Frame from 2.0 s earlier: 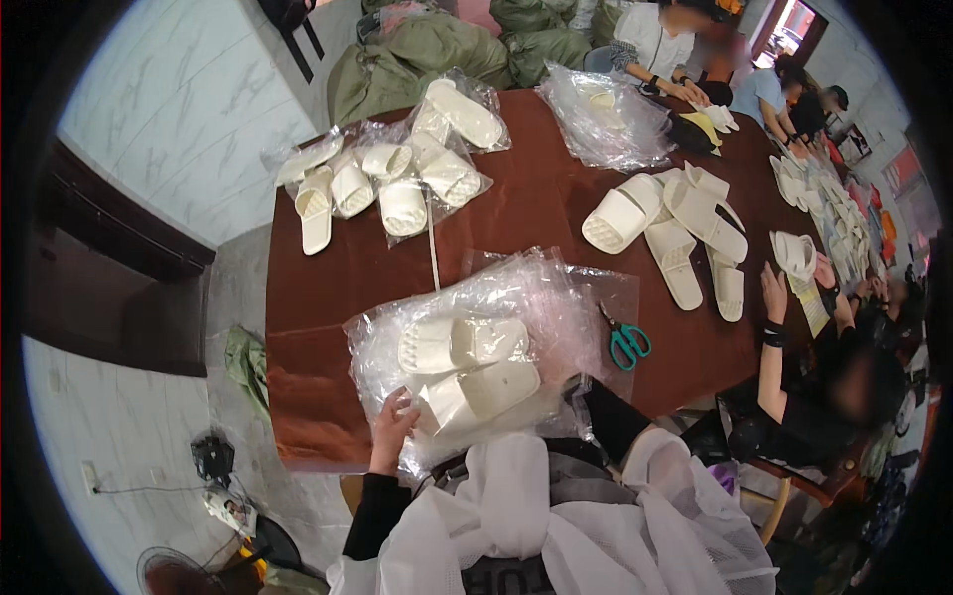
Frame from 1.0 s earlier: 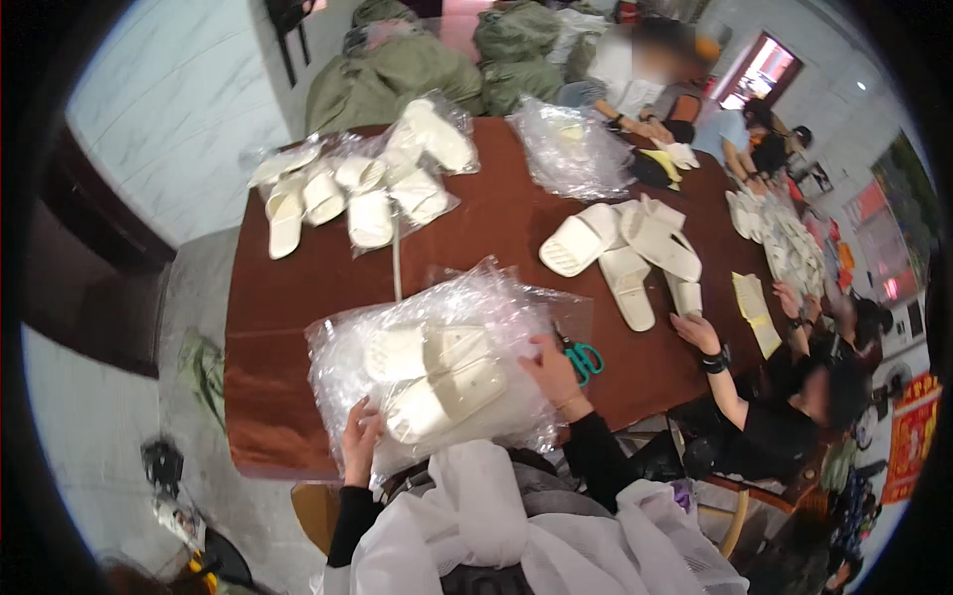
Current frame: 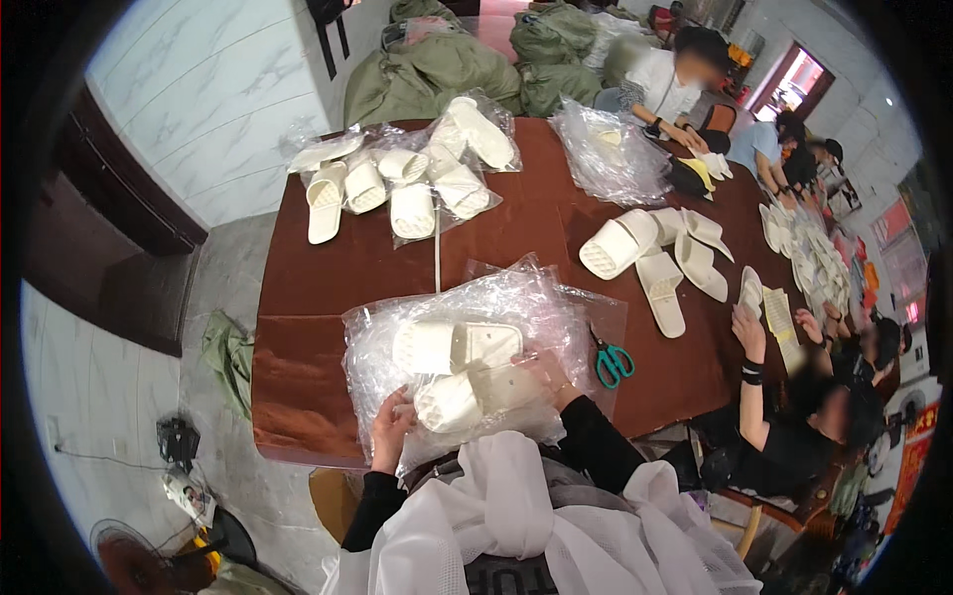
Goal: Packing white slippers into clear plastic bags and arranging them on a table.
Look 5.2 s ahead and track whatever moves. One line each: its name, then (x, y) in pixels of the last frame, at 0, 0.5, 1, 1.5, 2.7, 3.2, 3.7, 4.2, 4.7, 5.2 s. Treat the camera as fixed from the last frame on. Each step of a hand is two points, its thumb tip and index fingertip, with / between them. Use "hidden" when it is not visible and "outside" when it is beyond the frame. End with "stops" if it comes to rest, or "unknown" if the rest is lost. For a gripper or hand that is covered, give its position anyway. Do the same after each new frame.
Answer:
pair of white slippers: (465, 372) (473, 367) (541, 353) (662, 321) (662, 271) stops
pair of white slippers: (438, 195) (438, 195) (438, 195) (438, 195) (438, 195) (438, 195) (438, 195) (428, 199) (469, 227) (459, 348)
clear plastic bag: (459, 369) (453, 368) (471, 369) (480, 362) (465, 344) (465, 344) hidden hidden hidden hidden
clear plastic bag: (442, 201) (442, 201) (442, 201) (442, 201) (442, 201) (442, 201) (442, 201) (437, 200) (505, 205) (473, 341)
left hand: (409, 412)/(402, 388) (394, 395)/(379, 364) (429, 384)/(411, 352) (423, 384)/(406, 353) (421, 389)/(404, 357) (404, 365)/(398, 359) (395, 254)/(405, 259) (416, 238)/(418, 234) (383, 239)/(395, 231) (384, 354)/(368, 326)
right hand: (510, 361)/(512, 354) (514, 353)/(522, 347) (589, 335)/(598, 331) (712, 330)/(712, 329) (539, 363)/(535, 334) (485, 380)/(478, 349) (478, 385)/(471, 355) (476, 384)/(469, 353) (485, 378)/(480, 348) (500, 374)/(493, 357)

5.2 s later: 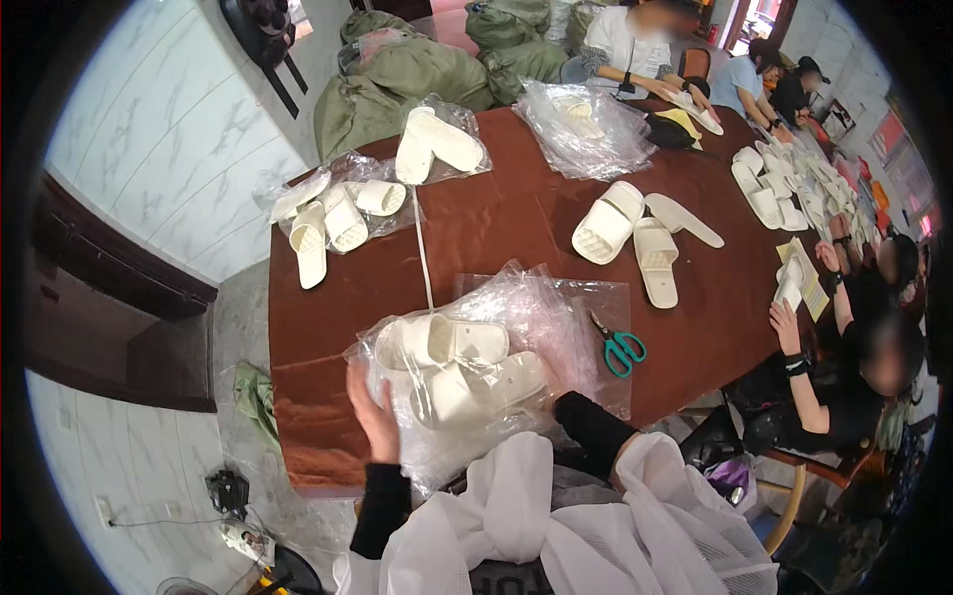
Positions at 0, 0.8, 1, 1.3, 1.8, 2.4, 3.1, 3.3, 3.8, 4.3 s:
pair of white slippers: (459, 367) (459, 367) (457, 367) (453, 362) (450, 367) (516, 349) (539, 290) (471, 373) (486, 379) (491, 377)
clear plastic bag: (459, 364) (458, 370) (450, 374) (441, 376) (433, 380) (450, 385) stops
left hand: (389, 383)/(367, 360) (433, 411)/(411, 387) (436, 411)/(414, 387) (437, 411)/(416, 387) (439, 416)/(417, 390) (422, 407)/(400, 382) (418, 407)/(397, 383) (418, 406)/(398, 381) (416, 406)/(396, 381) (437, 409)/(439, 398)
right hand: (511, 378)/(502, 361) (546, 353)/(542, 338) (534, 365)/(535, 344) (519, 350)/(522, 330) (503, 345)/(502, 336) (576, 316)/(585, 306) (646, 288)/(641, 283) (546, 331)/(551, 322) (537, 363)/(544, 336) (548, 357)/(551, 339)

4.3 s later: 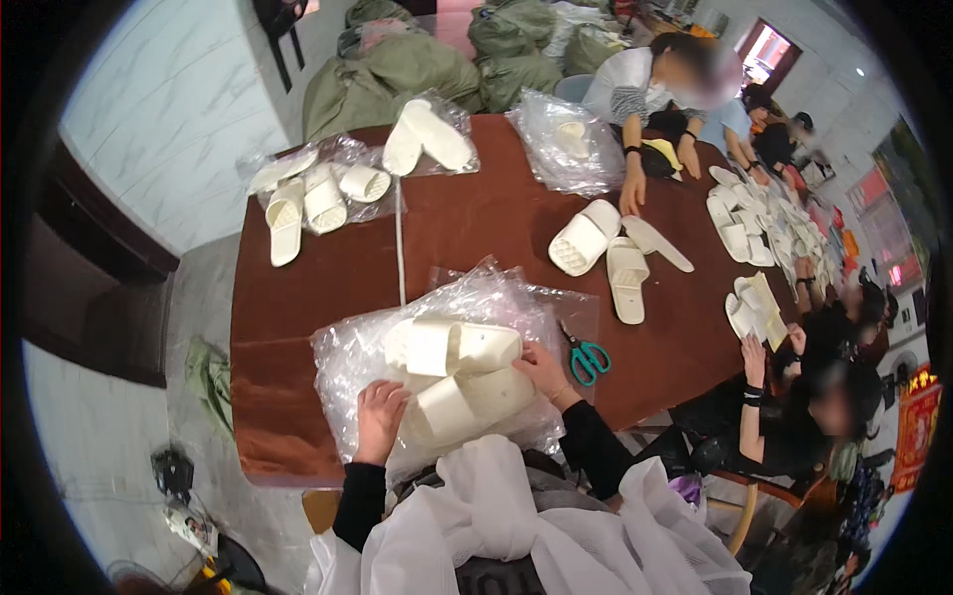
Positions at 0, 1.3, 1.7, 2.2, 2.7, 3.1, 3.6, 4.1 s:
pair of white slippers: (462, 375) (429, 383) (429, 383) (429, 383) (447, 389) (467, 353) (455, 332) (663, 232)
teal-handled scissors: (584, 357) (437, 409) (477, 381) (560, 366) (575, 361) stops
left hand: (403, 403)/(407, 392) (384, 378)/(381, 377) (344, 411)/(345, 411) (300, 537)/(292, 536) (397, 379)/(389, 354) (397, 374)/(387, 348) (377, 380)/(367, 353) (399, 384)/(392, 363)
right hand: (515, 362)/(519, 345) (450, 413)/(445, 388) (486, 385)/(486, 367) (563, 350)/(570, 340) (475, 407)/(468, 396) (539, 403)/(536, 385) (495, 387)/(489, 371) (644, 251)/(648, 235)

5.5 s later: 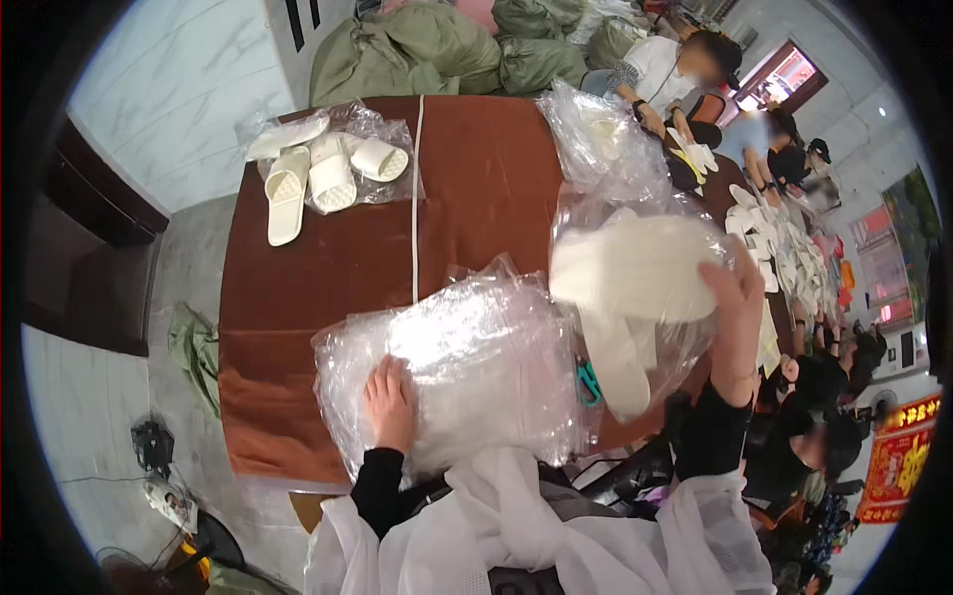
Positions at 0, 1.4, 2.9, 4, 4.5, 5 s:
pair of white slippers: (625, 290) (441, 387) (435, 400) (442, 415) (616, 409) (462, 406)
clear plastic bag: (636, 290) (453, 360) (453, 362) (445, 375) (442, 375) (437, 381)
left hand: (405, 383)/(399, 362) (411, 390)/(396, 366) (390, 387)/(383, 360) (392, 419)/(370, 393) (395, 422)/(367, 395) unknown
right hand: (702, 265)/(704, 237) (521, 307)/(511, 294) (512, 379)/(497, 355) (514, 379)/(509, 357) (635, 364)/(636, 336) (511, 384)/(511, 365)

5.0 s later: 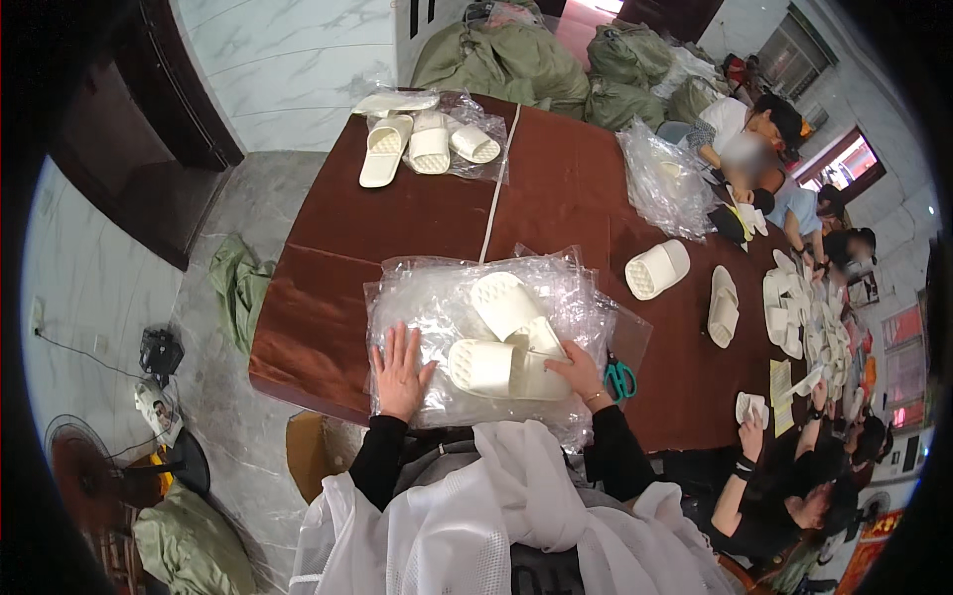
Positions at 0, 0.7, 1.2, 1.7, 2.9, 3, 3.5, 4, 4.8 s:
pair of white slippers: (509, 342) (541, 338) (535, 336) (535, 336) (506, 345) (510, 349) (514, 322) (625, 305) (728, 279)
teal-handled scissors: (618, 376) (618, 376) (628, 374) (504, 368) (624, 361) stops
right hand: (545, 364)/(549, 348) (557, 362)/(563, 345) (619, 391)/(631, 376) (507, 387)/(519, 360) (517, 373)/(515, 361) (540, 376)/(541, 362) (535, 384)/(544, 374) (636, 338)/(644, 323) (547, 369)/(552, 333)

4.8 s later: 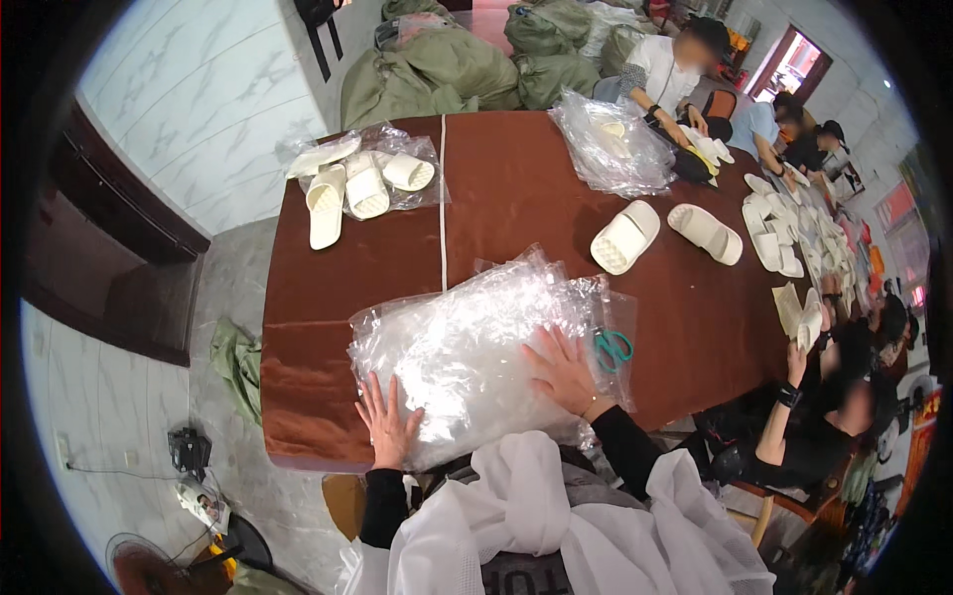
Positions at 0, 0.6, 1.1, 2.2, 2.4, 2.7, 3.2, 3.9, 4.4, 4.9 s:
teal-handled scissors: (610, 345) (610, 345) (610, 345) hidden hidden hidden (604, 373) (685, 318) (685, 318) hidden
flat clear plastic bag: (610, 327) (610, 327) (610, 327) (610, 327) (610, 327) (610, 327) (610, 327) (622, 340) (638, 338) (678, 339)
left hand: (418, 412)/(390, 377) (399, 396)/(363, 371) (398, 391)/(377, 377) (392, 397)/(389, 384) (388, 401)/(387, 389) (389, 398)/(387, 389) (381, 392)/(379, 382) (395, 393)/(390, 376) (394, 389)/(393, 370) (401, 384)/(401, 369)
right hand: (538, 376)/(533, 341) (588, 334)/(596, 319) (593, 355)/(599, 338) (598, 379)/(602, 368) (592, 388)/(598, 378) (588, 383)/(592, 375) (610, 372)/(611, 367) (648, 356)/(653, 357) (708, 355)/(709, 354) (669, 301)/(660, 285)

